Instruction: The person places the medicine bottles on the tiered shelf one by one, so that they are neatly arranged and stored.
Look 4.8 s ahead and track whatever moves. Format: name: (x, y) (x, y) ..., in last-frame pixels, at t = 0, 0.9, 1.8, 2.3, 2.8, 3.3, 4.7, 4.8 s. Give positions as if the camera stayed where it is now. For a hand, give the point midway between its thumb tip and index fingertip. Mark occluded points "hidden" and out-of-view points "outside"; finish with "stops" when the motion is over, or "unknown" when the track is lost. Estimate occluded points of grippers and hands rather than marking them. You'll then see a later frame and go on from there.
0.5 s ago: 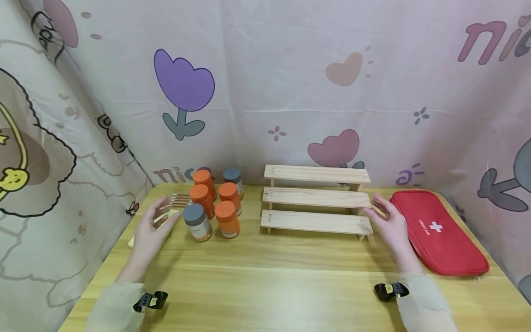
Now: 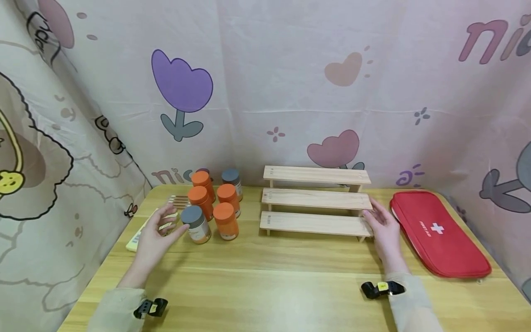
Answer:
gray-capped medicine bottle: (196, 224) (196, 224) (210, 198) (247, 192) (257, 193) (264, 176) (280, 155) (280, 155)
left hand: (172, 215) (185, 218) (200, 188) (240, 183) (250, 182) (257, 164) (261, 145) (259, 150)
right hand: (365, 206) (367, 205) (367, 205) (366, 204) (364, 215) (364, 226) stops

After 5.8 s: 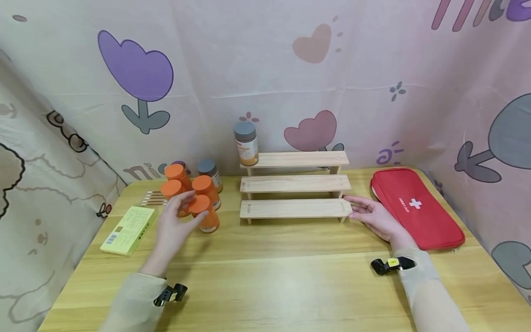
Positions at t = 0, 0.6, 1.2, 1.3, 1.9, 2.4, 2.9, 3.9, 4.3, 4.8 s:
orange medicine bottle: (205, 214) (204, 214) (214, 205) (218, 203) (264, 170) (285, 147) (289, 144) stops
left hand: (193, 202) (195, 204) (204, 195) (210, 191) (260, 156) (282, 132) (288, 128) (265, 169) (218, 174) (167, 179)

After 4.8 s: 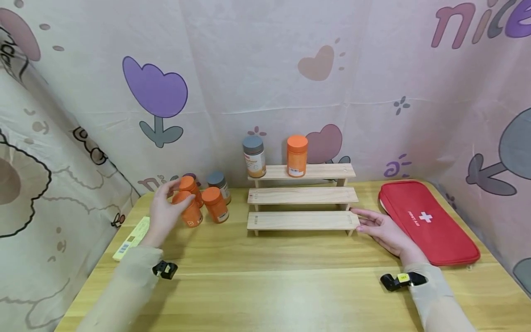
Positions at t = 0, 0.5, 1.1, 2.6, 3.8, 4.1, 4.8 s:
orange medicine bottle: (188, 209) (187, 209) (186, 210) (287, 189) (346, 153) stops
left hand: (179, 188) (175, 197) (174, 197) (285, 176) (349, 138) (345, 139) (330, 160)

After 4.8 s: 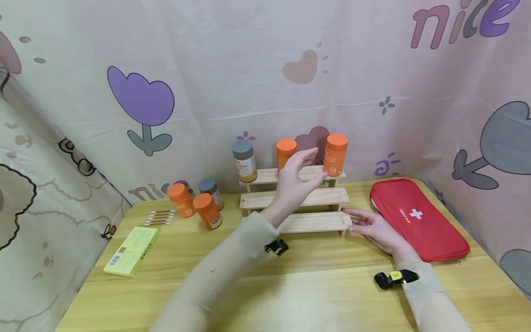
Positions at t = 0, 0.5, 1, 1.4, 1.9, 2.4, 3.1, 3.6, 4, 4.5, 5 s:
orange medicine bottle: (207, 210) (207, 210) (207, 210) (207, 210) (207, 210) (206, 210) (229, 191) (238, 185) stops
left hand: (318, 161) (252, 183) (207, 191) (193, 197) (196, 202) (197, 200) (223, 179) (235, 174) (235, 173) (228, 176) (194, 181)

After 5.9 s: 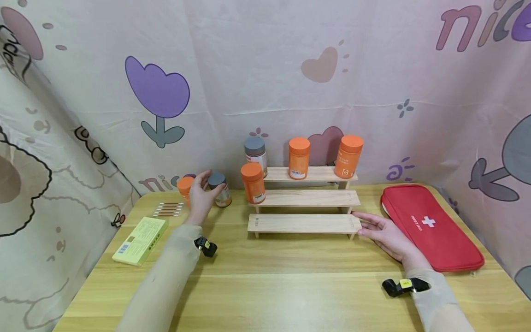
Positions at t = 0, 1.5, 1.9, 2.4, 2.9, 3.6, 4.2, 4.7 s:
gray-capped medicine bottle: (220, 189) (233, 207) (264, 199) (291, 186) (302, 184) stops
left hand: (211, 178) (223, 193) (256, 185) (287, 171) (299, 169) (294, 170) (237, 186) (176, 179)

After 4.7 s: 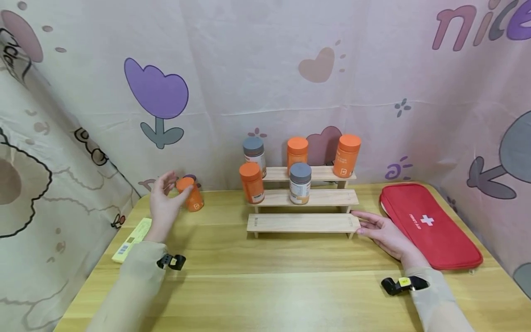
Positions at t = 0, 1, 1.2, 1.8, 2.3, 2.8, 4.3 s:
orange medicine bottle: (190, 194) (190, 194) (192, 195) (208, 202) (228, 211) (283, 220) (350, 184)
left hand: (175, 180) (178, 185) (181, 186) (199, 193) (221, 202) (280, 212) (351, 171)

